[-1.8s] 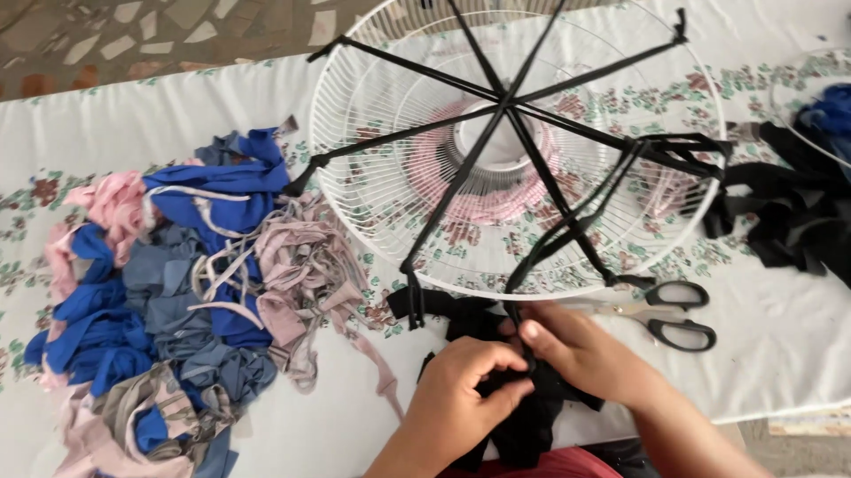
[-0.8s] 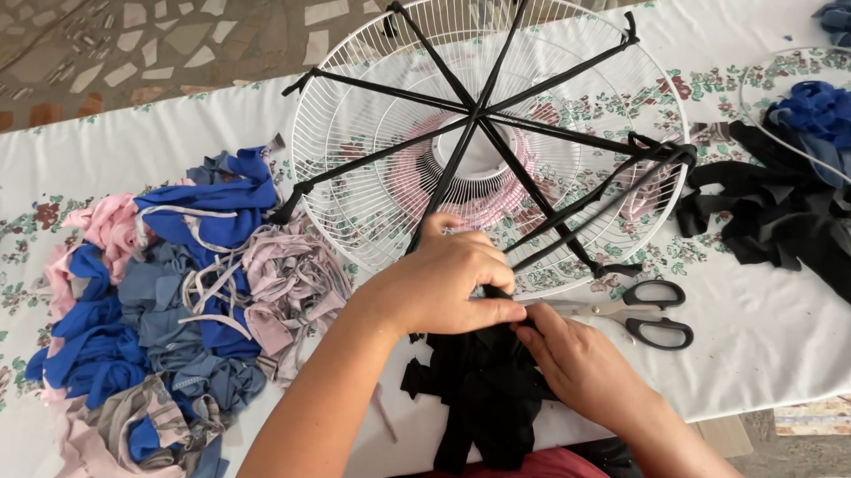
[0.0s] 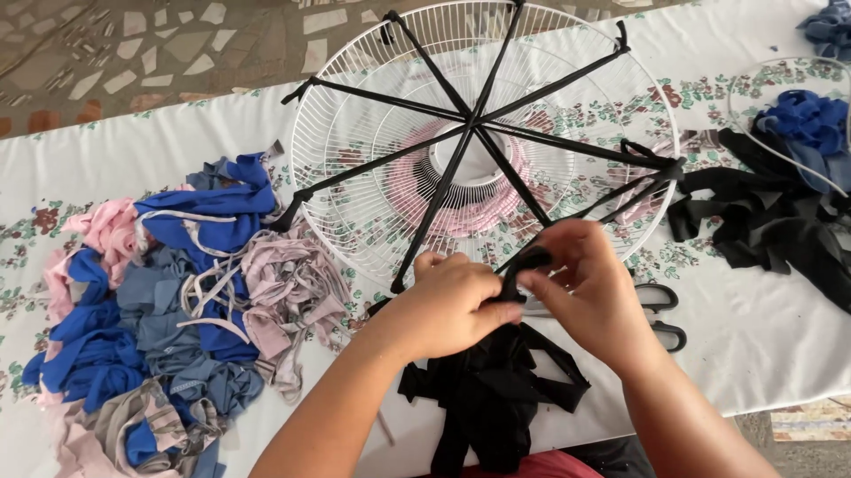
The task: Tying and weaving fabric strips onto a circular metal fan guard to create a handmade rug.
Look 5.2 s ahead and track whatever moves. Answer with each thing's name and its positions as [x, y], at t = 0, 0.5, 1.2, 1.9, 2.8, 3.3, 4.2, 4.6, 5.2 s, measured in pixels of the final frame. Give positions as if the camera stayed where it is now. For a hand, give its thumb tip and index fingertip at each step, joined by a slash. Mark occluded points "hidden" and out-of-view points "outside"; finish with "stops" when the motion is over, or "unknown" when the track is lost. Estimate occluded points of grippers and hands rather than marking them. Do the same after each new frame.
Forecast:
white wire fan guard: [481, 143] [481, 143] [481, 143] [481, 143] [481, 143] [481, 143] [494, 158] [483, 149] [496, 152]
long black fabric strip: [585, 215] [569, 226] [574, 222] [577, 221] [575, 228] [544, 237] [491, 221] [533, 163] [497, 173]
left hand: [514, 316]/[483, 318] [501, 302]/[479, 309] [510, 293]/[501, 287] [502, 237]/[500, 222] [485, 347]/[481, 346] [526, 361]/[524, 332] [480, 330]/[481, 300] [345, 253]/[359, 222] [461, 311]/[448, 275]
right hand: [525, 279]/[545, 244] [506, 308]/[512, 301] [506, 317]/[523, 287] [535, 350]/[526, 329] [478, 264]/[487, 267] [583, 255]/[587, 226] [684, 313]/[656, 257] [655, 309]/[650, 276] [521, 332]/[505, 317]

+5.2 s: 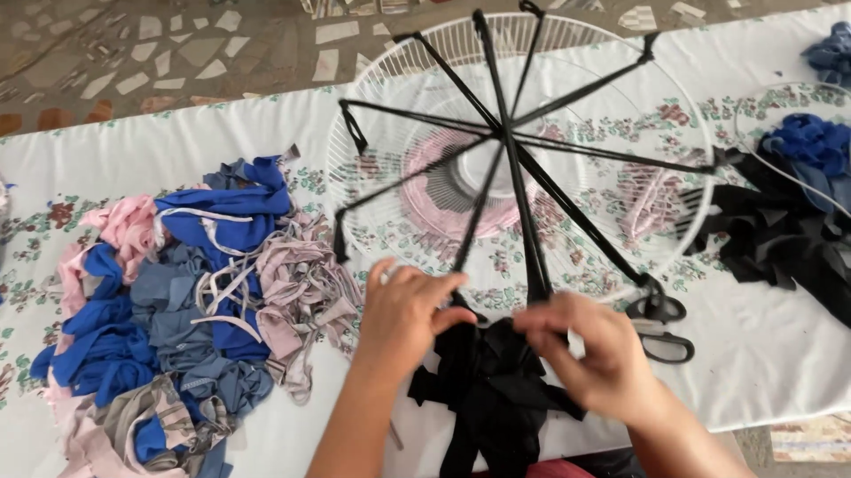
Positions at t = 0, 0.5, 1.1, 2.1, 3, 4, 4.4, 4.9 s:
white wire fan guard: [516, 159] [494, 167] [467, 163] stops
long black fabric strip: [519, 179] [519, 170] [473, 175] [471, 184] [484, 189] [461, 178] [467, 186] [474, 182]
black-handled scissors: [649, 325] [649, 325] [649, 325] [649, 325] [649, 325] [632, 322] [648, 332] [648, 379]
left hand: [476, 314]/[464, 279] [442, 334]/[421, 287] [451, 338]/[460, 313] [502, 369]/[489, 365] [486, 351]/[500, 341] [476, 356]/[478, 289] [497, 353]/[479, 273] [493, 351]/[511, 270]
right hand: [537, 337]/[522, 320] [533, 348]/[512, 311] [496, 404]/[473, 384] [647, 335]/[638, 325] [545, 344]/[526, 328] [669, 348]/[664, 314] [674, 360]/[672, 335] [692, 472]/[674, 368]

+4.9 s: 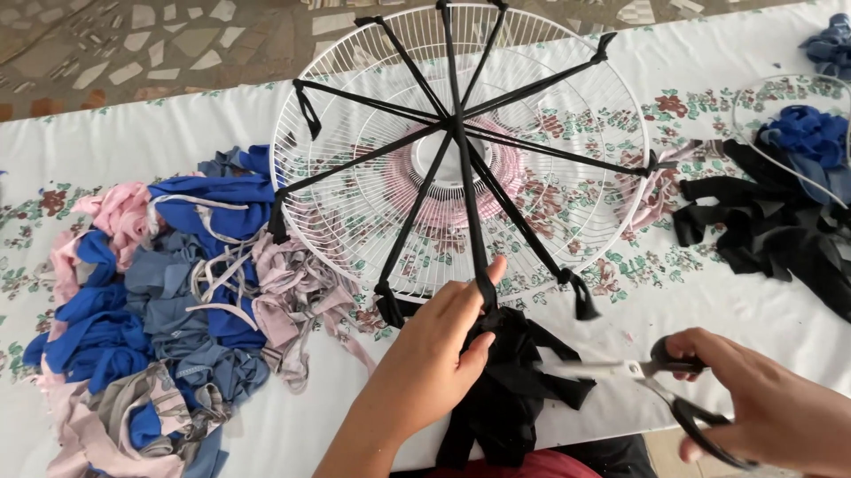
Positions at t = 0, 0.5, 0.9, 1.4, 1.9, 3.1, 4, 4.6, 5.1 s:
long black fabric strip: [465, 173] [469, 175] [473, 183] [469, 176] [471, 175] [471, 171] [457, 167] [475, 192] [449, 171]
black-handled scissors: [641, 372] [598, 350] [580, 357] [585, 348] [577, 346] [555, 356] [648, 300] [637, 320] [637, 320]
left hand: [484, 341]/[501, 260] [476, 359]/[514, 272] [492, 365]/[527, 295] [496, 348]/[509, 304] [503, 340]/[509, 305] [516, 336]/[484, 329] [472, 306]/[470, 298] [500, 387]/[511, 378] [467, 293]/[454, 286]
right hand: [684, 464]/[667, 361] [644, 404]/[619, 337] [624, 414]/[598, 357] [642, 407]/[610, 367] [616, 401]/[588, 359] [577, 409]/[573, 380] [680, 317]/[692, 317] [518, 330]/[484, 341] [467, 331]/[460, 353]

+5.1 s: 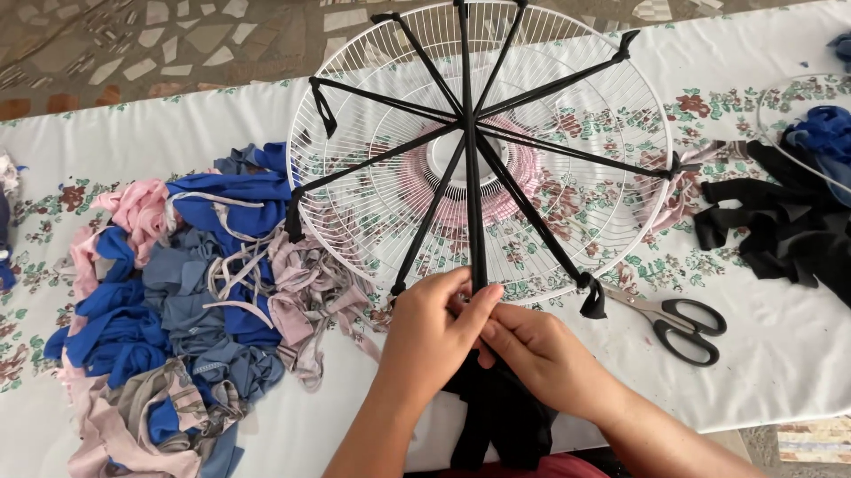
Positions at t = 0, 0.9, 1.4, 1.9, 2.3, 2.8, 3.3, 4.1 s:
long black fabric strip: [472, 166] [469, 137] [470, 127] [474, 129] [473, 129] [471, 122] [475, 121] [453, 54]
left hand: [491, 290]/[477, 283] [486, 173]/[491, 181] [486, 150]/[475, 154] [480, 184]/[487, 170] [464, 159]/[449, 162] [465, 167]/[455, 158] [478, 163]/[457, 158] [437, 141]/[459, 141]
right hand: [489, 327]/[481, 350] [477, 111]/[483, 122] [461, 91]/[487, 126] [468, 91]/[477, 90] [485, 113]/[477, 115] [482, 84]/[481, 79] [489, 98]/[493, 113] [501, 52]/[500, 46]

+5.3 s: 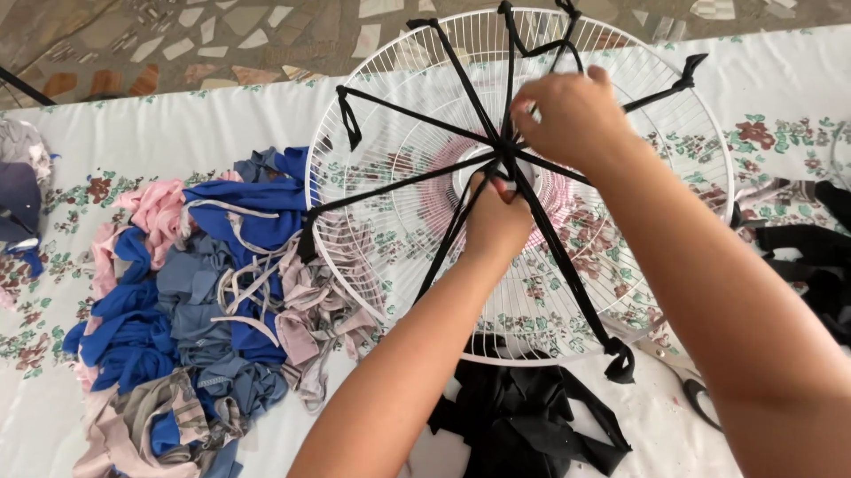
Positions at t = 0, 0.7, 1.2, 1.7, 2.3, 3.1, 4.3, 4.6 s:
long black fabric strip: [508, 126] [499, 198] [500, 225] [500, 225] [508, 218] [525, 200] stops
left hand: [518, 197]/[504, 191] [508, 392]/[481, 385] [504, 415]/[512, 386] [489, 415]/[494, 399] [519, 452]/[502, 459] [512, 385]/[522, 366] [516, 382]/[521, 364] [494, 379]/[517, 336]
right hand: [524, 115]/[522, 116] [529, 406]/[503, 365] [505, 457]/[496, 452] [523, 447]/[499, 426] [525, 415]/[516, 409] [563, 396]/[557, 384] [539, 405]/[534, 398] [533, 394]/[534, 384]

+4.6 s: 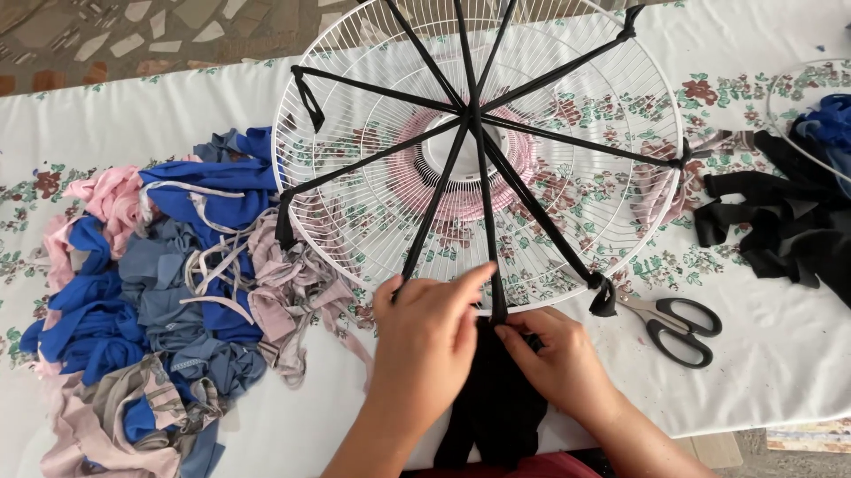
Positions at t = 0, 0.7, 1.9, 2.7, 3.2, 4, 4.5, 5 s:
white wire fan guard: [477, 138] [484, 126] [479, 127] [492, 143] [475, 142] [480, 156] [483, 154] [492, 150]
long black fabric strip: [483, 157] [490, 150] [486, 148] [484, 156] [470, 155] [481, 151] [498, 147] [484, 154]
left hand: [467, 314]/[486, 268] [503, 309]/[513, 290] [496, 313]/[500, 275] [480, 311]/[472, 310] [450, 317]/[458, 310] [451, 318]/[449, 288] [458, 309]/[459, 296] [461, 304]/[452, 304]
right hand: [506, 337]/[507, 329] [517, 321]/[518, 309] [510, 329]/[511, 315] [496, 296]/[471, 286] [483, 294]/[494, 308] [474, 287]/[470, 279] [468, 283]/[480, 308] [475, 324]/[485, 302]

